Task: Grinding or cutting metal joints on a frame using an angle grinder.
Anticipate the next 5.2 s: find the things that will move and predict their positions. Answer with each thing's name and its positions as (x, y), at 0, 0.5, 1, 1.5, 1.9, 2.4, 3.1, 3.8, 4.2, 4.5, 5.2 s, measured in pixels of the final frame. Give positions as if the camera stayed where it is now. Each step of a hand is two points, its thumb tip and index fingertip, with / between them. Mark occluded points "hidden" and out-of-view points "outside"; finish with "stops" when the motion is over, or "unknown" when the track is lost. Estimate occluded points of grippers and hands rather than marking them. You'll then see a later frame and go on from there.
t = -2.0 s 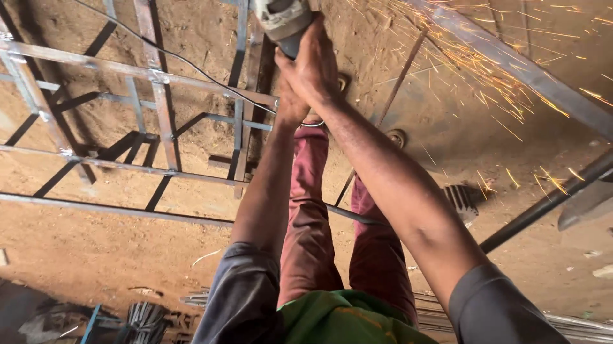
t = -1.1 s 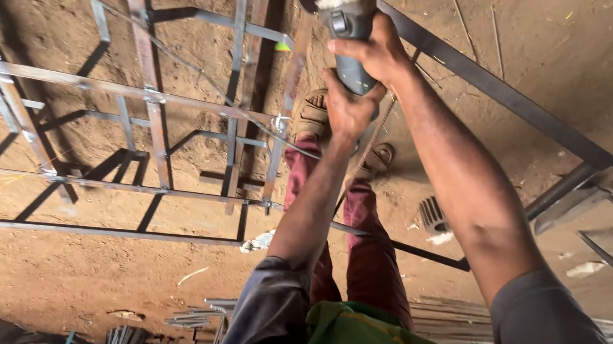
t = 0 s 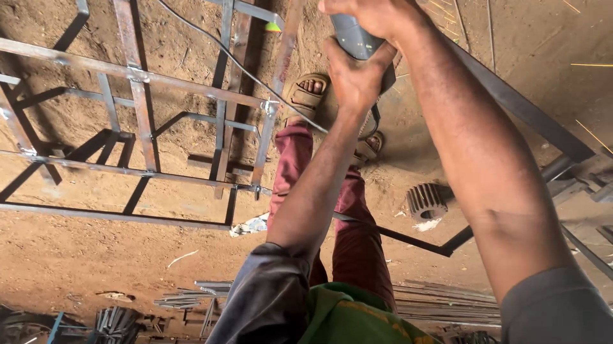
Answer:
grey corded angle grinder: (356, 31) (363, 23) outside (342, 28) (283, 44) (275, 46) (292, 33) (282, 47) (260, 41) (257, 42) (261, 46)
left hand: (391, 43)/(350, 41) (397, 58)/(355, 53) outside/(366, 10) (373, 49)/(333, 34) (292, 94)/(275, 65) (264, 80)/(250, 54) (308, 80)/(277, 63) (290, 96)/(270, 66) (271, 77)/(267, 51) (277, 79)/(278, 62) (280, 87)/(277, 60)
right hand: (324, 9)/(334, 6) (342, 16)/(347, 2) unknown

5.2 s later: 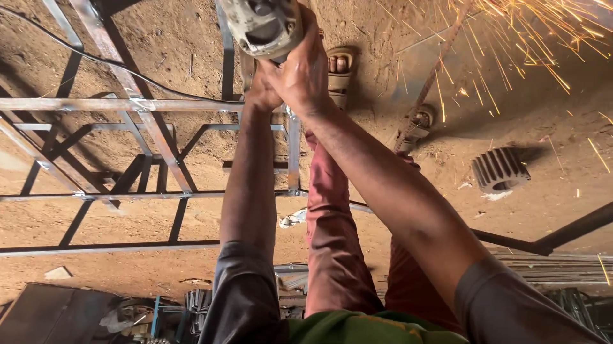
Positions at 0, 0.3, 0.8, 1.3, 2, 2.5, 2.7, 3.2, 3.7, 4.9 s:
grey corded angle grinder: (266, 31) (293, 34) (300, 21) (338, 42) (311, 19) outside outside (319, 14) outside outside
left hand: (301, 75)/(291, 41) (323, 97)/(300, 53) (345, 98)/(328, 54) (352, 121)/(325, 60) (336, 96)/(292, 73) (345, 75)/(320, 41) (346, 79)/(309, 40) (348, 90)/(303, 81) (365, 81)/(309, 39) (411, 32)/(389, 8)
right hand: (254, 52)/(298, 6) (273, 61)/(317, 23) (272, 44)/outside (299, 67)/(353, 20) (289, 28)/(294, 9) (253, 35)/outside (278, 21)/outside (305, 31)/(294, 26) (282, 18)/outside outside

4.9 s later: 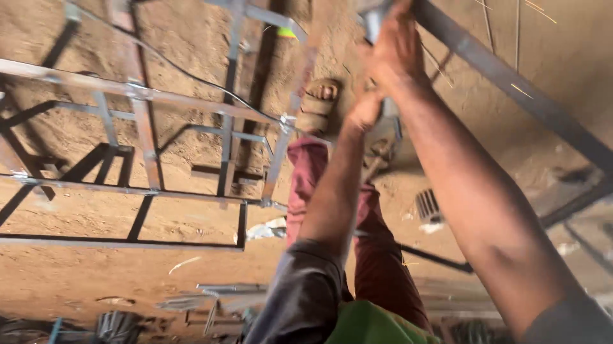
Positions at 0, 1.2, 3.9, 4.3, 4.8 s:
grey corded angle grinder: (374, 19) (331, 15) (372, 35) (469, 126) (509, 261)
left hand: (388, 82)/(372, 60) (347, 76)/(327, 43) outside outside (453, 316)/(459, 258)
right hand: (361, 43)/outside (319, 23)/outside (358, 79)/(356, 29) (444, 160)/(450, 125) (495, 317)/(517, 272)

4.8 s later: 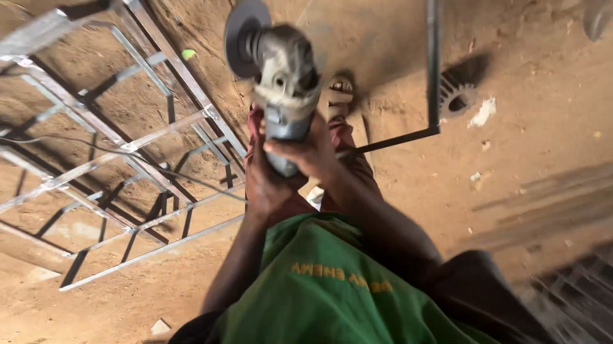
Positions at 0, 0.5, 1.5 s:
grey corded angle grinder: (285, 103) (306, 222) (253, 324)
left hand: (308, 170)/(263, 125) (343, 271)/(291, 243) (292, 343)/(258, 338)
right hand: (268, 148)/(271, 108) (345, 261)/(332, 222) (345, 265)/(338, 250)

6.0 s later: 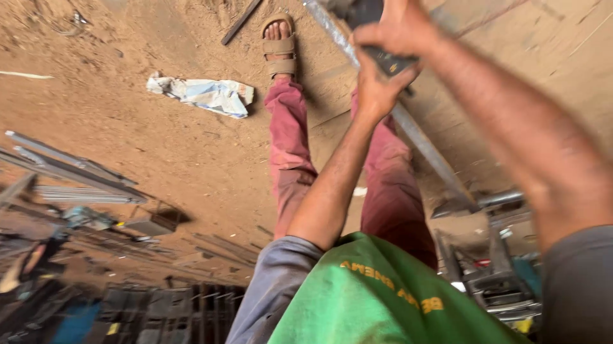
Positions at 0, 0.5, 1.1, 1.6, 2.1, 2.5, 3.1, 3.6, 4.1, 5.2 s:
grey corded angle grinder: (375, 29) (345, 18) (342, 23) (450, 103) (593, 322) (606, 276) outside outside outside outside
welded steel frame: (337, 33) (337, 33) (337, 33) (337, 33) (337, 33) (337, 33) (337, 33) outside outside outside
left hand: (416, 67)/(375, 36) (396, 83)/(352, 51) (387, 100)/(345, 64) (404, 170)/(383, 119) (479, 319)/(534, 299) (511, 301)/(554, 269) (470, 233)/(481, 211) (476, 213)/(482, 192) (514, 210)/(504, 193) (563, 111)/(557, 106)
right hand: (354, 46)/(354, 16) (343, 52)/(348, 9) (335, 60)/(341, 28) (417, 144)/(424, 111) (576, 335)/(582, 314) (599, 276)/(591, 261) outside outside outside outside

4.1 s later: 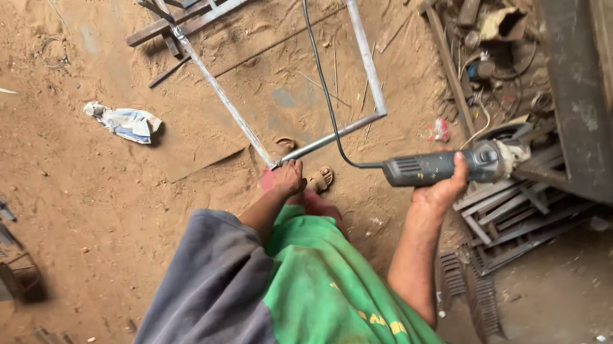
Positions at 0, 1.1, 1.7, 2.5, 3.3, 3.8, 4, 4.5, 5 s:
grey corded angle grinder: (458, 165) (496, 39) (466, 15) (358, 68) (314, 76) (299, 62) (301, 66) (306, 68) (309, 66)
welded steel frame: (225, 11) outside outside outside outside stops
left hand: (305, 181)/(297, 166) (320, 116)/(317, 114) (280, 82)/(276, 81) (230, 73)/(225, 62) (280, 88)/(284, 68) (267, 86)/(270, 64) (264, 82)/(268, 65) (273, 82)/(276, 66) (281, 83)/(282, 66)
right hand: (461, 156)/(454, 150) (490, 29)/(491, 26) outside/(459, 9) (356, 57)/(361, 62) (299, 65)/(307, 72) (284, 54)/(299, 71) (291, 52)/(302, 66) (293, 56)/(305, 67) (297, 56)/(307, 73)

